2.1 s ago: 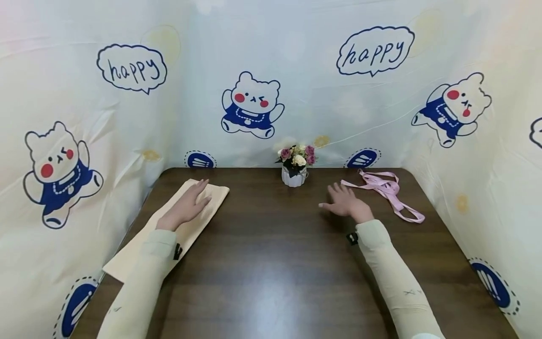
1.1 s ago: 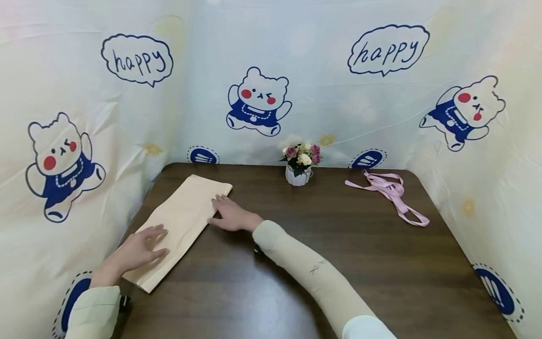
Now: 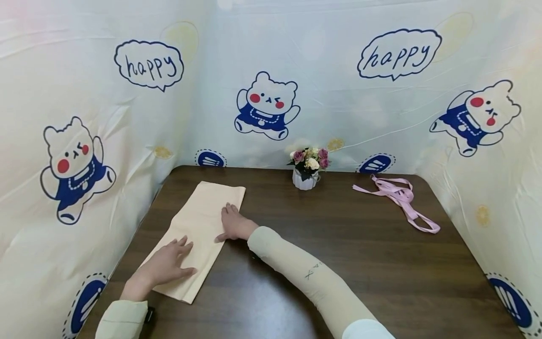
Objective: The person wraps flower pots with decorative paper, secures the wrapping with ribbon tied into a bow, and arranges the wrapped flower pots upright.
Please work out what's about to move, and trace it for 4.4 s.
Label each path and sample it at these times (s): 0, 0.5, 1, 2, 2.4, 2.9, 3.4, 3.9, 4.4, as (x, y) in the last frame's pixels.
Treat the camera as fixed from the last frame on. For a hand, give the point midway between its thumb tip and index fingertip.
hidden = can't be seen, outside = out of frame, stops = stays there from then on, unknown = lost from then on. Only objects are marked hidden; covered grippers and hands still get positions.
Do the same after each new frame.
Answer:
peach and green wrapping paper: (197, 234) (216, 236) (242, 238) (297, 238) (308, 240) (318, 241) stops
left hand: (186, 259) (207, 267) (233, 270) (287, 273) (297, 279) (305, 281) (304, 276) (274, 246) (273, 247)
right hand: (209, 224) (227, 223) (249, 225) (295, 224) (305, 225) (314, 225) unknown

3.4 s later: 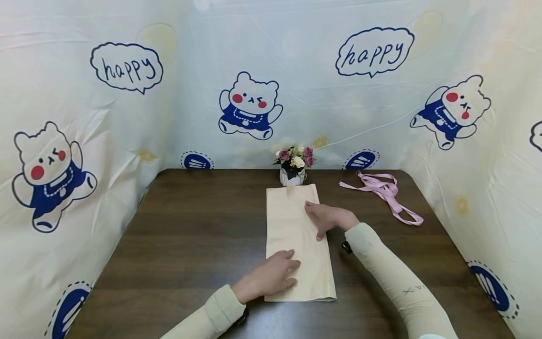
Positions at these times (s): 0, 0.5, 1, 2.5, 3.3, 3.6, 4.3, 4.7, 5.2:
peach and green wrapping paper: (296, 236) (296, 237) (296, 238) (303, 241) (308, 248) (307, 247) (306, 248) (315, 248) (314, 247)
left hand: (291, 273) (261, 245) (259, 246) (271, 235) (286, 234) (287, 235) (284, 257) (276, 258) (266, 257)

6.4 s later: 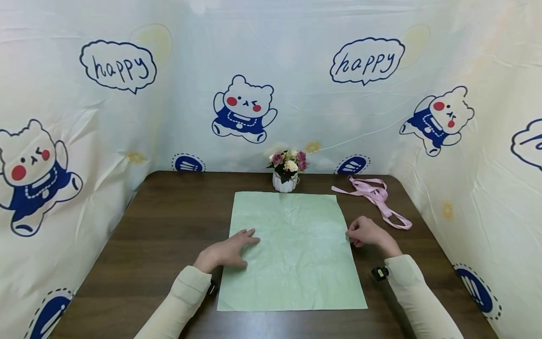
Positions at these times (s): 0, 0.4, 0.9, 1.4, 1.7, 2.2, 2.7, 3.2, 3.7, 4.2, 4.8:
left hand: (244, 252) (243, 253) (244, 260) (243, 278) (244, 280) (244, 280) (244, 281) (245, 281) (244, 277) (244, 275) (245, 266)
right hand: (341, 238) (340, 239) (340, 239) (314, 208) (297, 192) (279, 181) (279, 179) (278, 177) (280, 172) (281, 170) (279, 179)

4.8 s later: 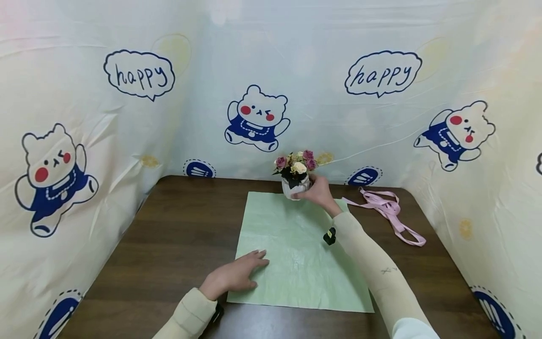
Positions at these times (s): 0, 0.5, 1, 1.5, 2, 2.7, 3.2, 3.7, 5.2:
white pot of flowers: (295, 177) (286, 187) (278, 195) (270, 206) (268, 210) (267, 217) stops
left hand: (253, 275) (255, 270) (257, 271) (257, 269) (257, 269) (257, 268) (257, 269) (257, 270) (273, 253)
right hand: (289, 187) (283, 196) (279, 202) (274, 215) (273, 216) (272, 220) stops

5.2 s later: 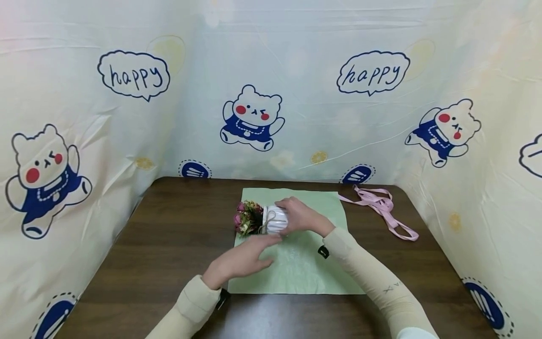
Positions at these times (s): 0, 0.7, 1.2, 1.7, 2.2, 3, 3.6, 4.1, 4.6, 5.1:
left hand: (271, 251) (274, 217) (274, 220) (273, 222) (271, 224) (273, 221) (274, 219) stops
right hand: (268, 221) (308, 211) (336, 221) (336, 227) (338, 227) (331, 218) (299, 207) (278, 207) (273, 204) (269, 203)

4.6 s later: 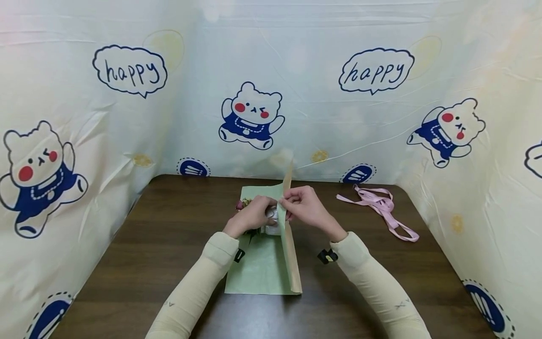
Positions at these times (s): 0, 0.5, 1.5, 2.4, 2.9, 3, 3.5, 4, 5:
peach and green wrapping paper: (285, 239) (284, 239) (275, 238) (270, 235) stops
white pot of flowers: (269, 220) (267, 219) (246, 206) (246, 206) (243, 211) (243, 211) (244, 210) (244, 211) (244, 205)
left hand: (271, 220) (269, 216) (256, 225) (244, 228) (240, 233) (240, 234) (239, 232) (240, 233) (242, 216)
right hand: (272, 204) (268, 203) (252, 207) (265, 205) (261, 211) (261, 211) (261, 214) (261, 216) (260, 218)

